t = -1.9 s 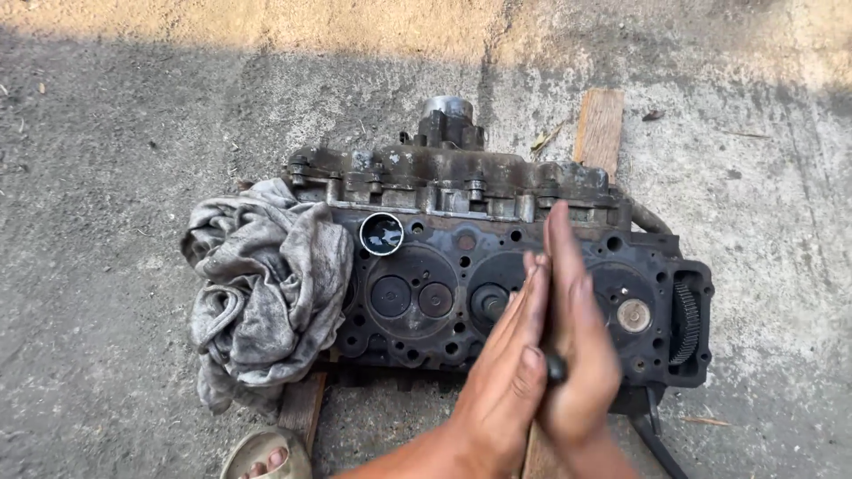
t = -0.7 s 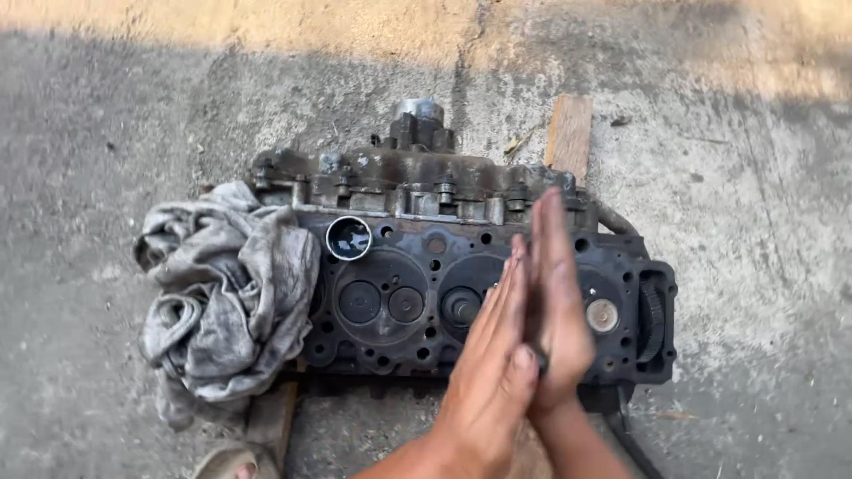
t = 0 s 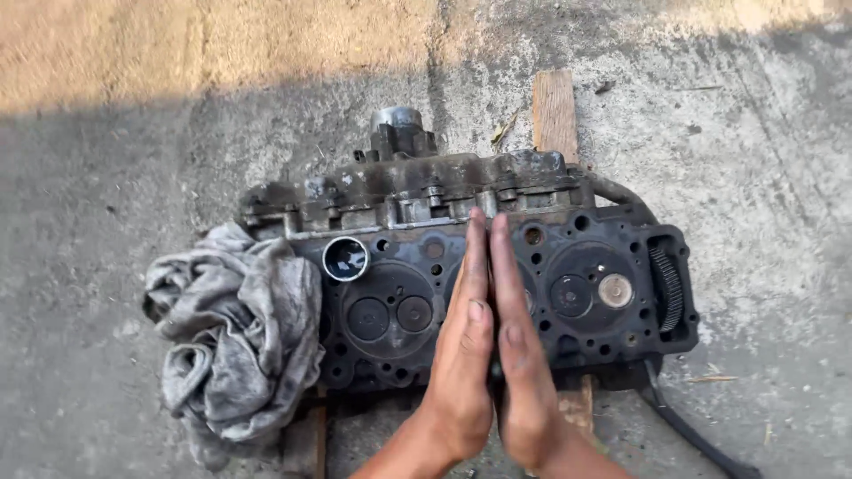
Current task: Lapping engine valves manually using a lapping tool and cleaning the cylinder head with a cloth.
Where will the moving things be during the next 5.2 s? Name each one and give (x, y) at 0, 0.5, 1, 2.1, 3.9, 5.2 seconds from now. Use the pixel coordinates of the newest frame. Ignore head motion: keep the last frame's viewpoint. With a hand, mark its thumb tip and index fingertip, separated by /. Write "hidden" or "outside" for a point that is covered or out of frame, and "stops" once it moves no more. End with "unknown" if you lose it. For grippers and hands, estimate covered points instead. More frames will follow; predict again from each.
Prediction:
dark-handled valve lapping tool: (530, 336) (522, 335) (478, 368) (513, 344) (483, 326) (483, 326)
stained grey cloth: (237, 339) (237, 339) (237, 339) (237, 339) (310, 478) outside
small metal cup of dark paste: (346, 258) (346, 258) (346, 258) (346, 258) (346, 258) (183, 366)
left hand: (481, 307)/(482, 221) (509, 358)/(500, 258) (450, 292)/(453, 203) (487, 364)/(497, 260) (332, 425)/(342, 382) (253, 374)/(216, 325)
right hand: (479, 351)/(482, 255) (538, 246)/(522, 174) (497, 370)/(472, 261) (538, 268)/(494, 196) unknown

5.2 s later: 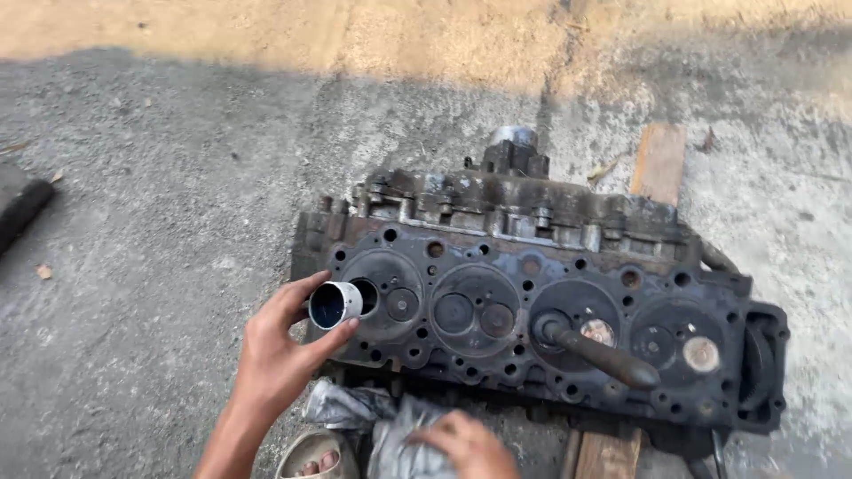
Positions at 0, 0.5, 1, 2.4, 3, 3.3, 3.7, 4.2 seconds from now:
dark-handled valve lapping tool: (595, 353) (595, 353) (595, 353) (621, 340) (648, 344) (634, 348) (617, 353) hidden
stained grey cloth: (393, 436) (429, 366) (455, 423) stops
small metal cup of dark paste: (334, 305) (356, 312) (372, 271) (382, 257) stops
left hand: (351, 331)/(328, 277) (359, 344)/(341, 287) (366, 295)/(352, 240) (653, 271)/(638, 191) (671, 351)/(642, 255) (648, 295)/(626, 211) (645, 264)/(624, 190) (644, 331)/(613, 251)
right hand: (424, 467)/(407, 443) (398, 422)/(384, 361) unknown

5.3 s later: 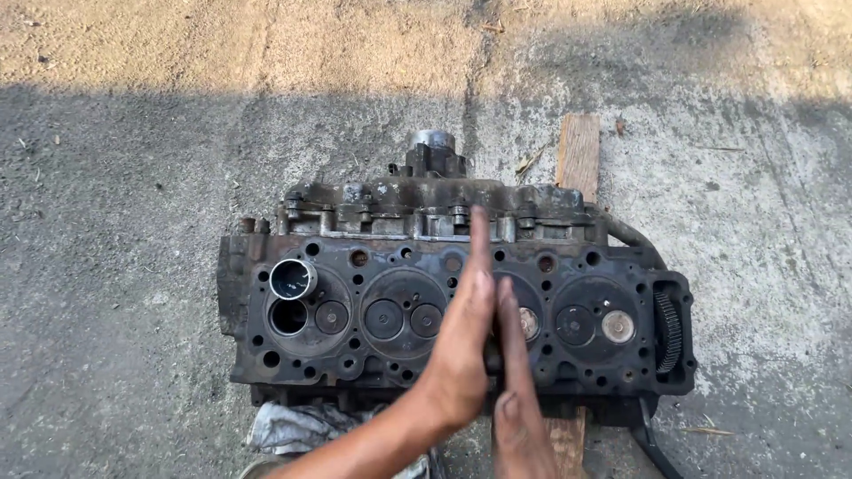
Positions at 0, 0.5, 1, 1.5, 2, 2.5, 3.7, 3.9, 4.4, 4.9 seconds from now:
dark-handled valve lapping tool: (493, 357) (490, 345) (530, 354) (532, 346) (515, 341) (495, 336) (493, 321) (493, 324) (494, 332) (494, 338)
left hand: (488, 287)/(488, 218) (479, 292)/(487, 217) (519, 350)/(522, 269) (510, 354)/(518, 272) (491, 308)/(506, 233) (485, 273)/(505, 203) (529, 372)/(533, 279) (491, 283)/(499, 205) (511, 326)/(513, 257) (549, 356)/(543, 293)
right hand: (512, 374)/(502, 281) (506, 367)/(501, 287) (540, 314)/(525, 243) (555, 292)/(547, 224) (528, 348)/(516, 268) (509, 347)/(504, 253) (602, 253)/(559, 191) (562, 348)/(528, 268) (545, 341)/(516, 279) (576, 297)/(548, 243)

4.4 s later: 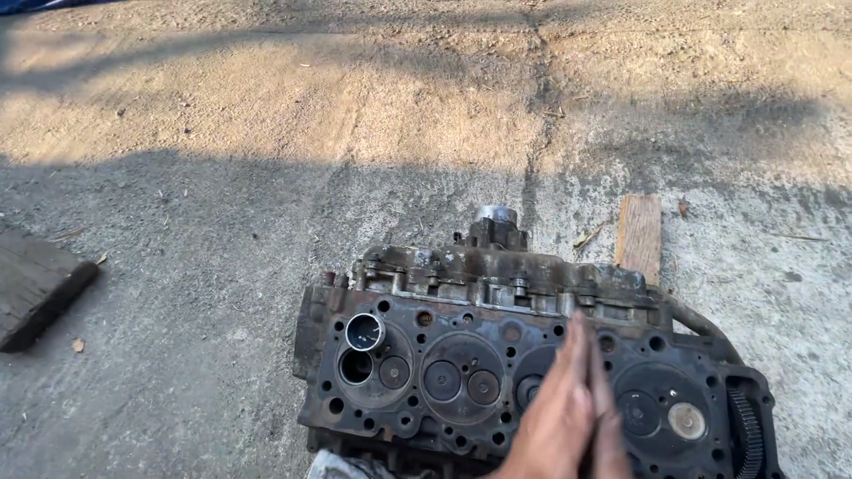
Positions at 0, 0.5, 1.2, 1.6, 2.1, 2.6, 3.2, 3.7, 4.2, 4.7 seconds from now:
dark-handled valve lapping tool: (557, 394) (555, 400) (560, 415) (563, 426) (586, 423) (610, 421) (557, 424) (578, 427) (598, 430) (600, 417)
left hand: (579, 391)/(580, 319) (618, 427)/(609, 358) (575, 367)/(569, 302) (583, 360)/(573, 284) (575, 377)/(569, 299) (613, 423)/(602, 335) (565, 359)/(566, 282) (579, 399)/(574, 315) (602, 449)/(593, 352) (588, 417)/(585, 336)
right hand: (611, 411)/(579, 341) (646, 368)/(615, 307) (586, 432)/(576, 350) (584, 434)/(581, 352) (583, 416)/(575, 336) (621, 376)/(613, 305) (600, 393)/(595, 315) (623, 368)/(617, 296) (619, 361)/(609, 290) (613, 371)/(599, 297)

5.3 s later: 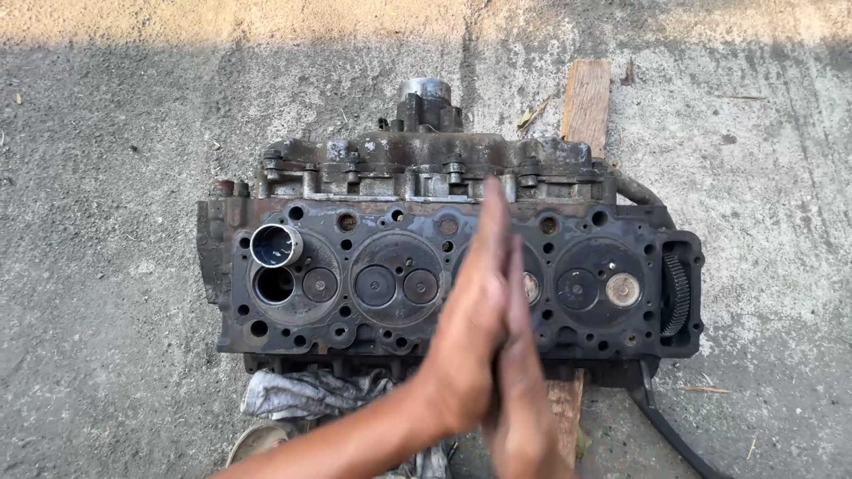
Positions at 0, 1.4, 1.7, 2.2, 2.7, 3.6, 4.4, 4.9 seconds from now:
dark-handled valve lapping tool: hidden hidden (514, 303) (514, 320) (495, 307) (484, 290) hidden hidden
left hand: (494, 289)/(502, 196) (505, 349)/(557, 294) (513, 295)/(536, 267) (496, 331)/(521, 305) (504, 359)/(522, 331) (543, 342)/(559, 237) (541, 284)/(551, 196) (508, 270)/(523, 183)
right hand: (513, 325)/(506, 244) (625, 372)/(602, 311) (611, 395)/(598, 340) (626, 409)/(601, 363) (719, 294)/(683, 247) (577, 234)/(577, 160) (506, 325)/(513, 247) (508, 299)/(523, 214)

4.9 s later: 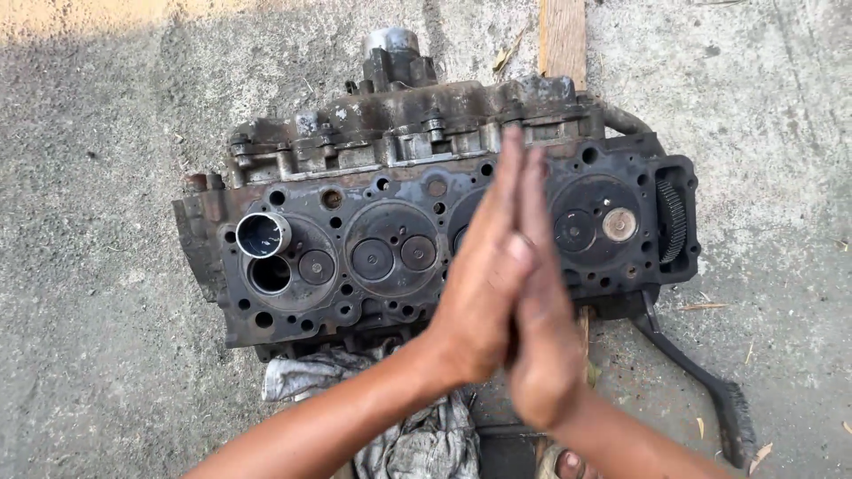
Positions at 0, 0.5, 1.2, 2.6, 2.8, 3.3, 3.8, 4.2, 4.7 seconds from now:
dark-handled valve lapping tool: hidden hidden (480, 321) (543, 283) (532, 281) (507, 275) (482, 269) (489, 259) hidden
left hand: (521, 246)/(520, 142) (506, 243)/(507, 140) (486, 240)/(487, 132) (540, 291)/(534, 175) (508, 258)/(512, 156) (488, 241)/(482, 152) (538, 277)/(547, 171) (534, 292)/(538, 179) (506, 258)/(515, 159)
right hand: (519, 272)/(524, 177) (528, 254)/(525, 160) (525, 291)/(522, 190) (543, 249)/(541, 171) (529, 278)/(523, 194) (517, 291)/(494, 210) (581, 233)/(556, 151) (565, 197)/(555, 116) (566, 232)/(551, 142)

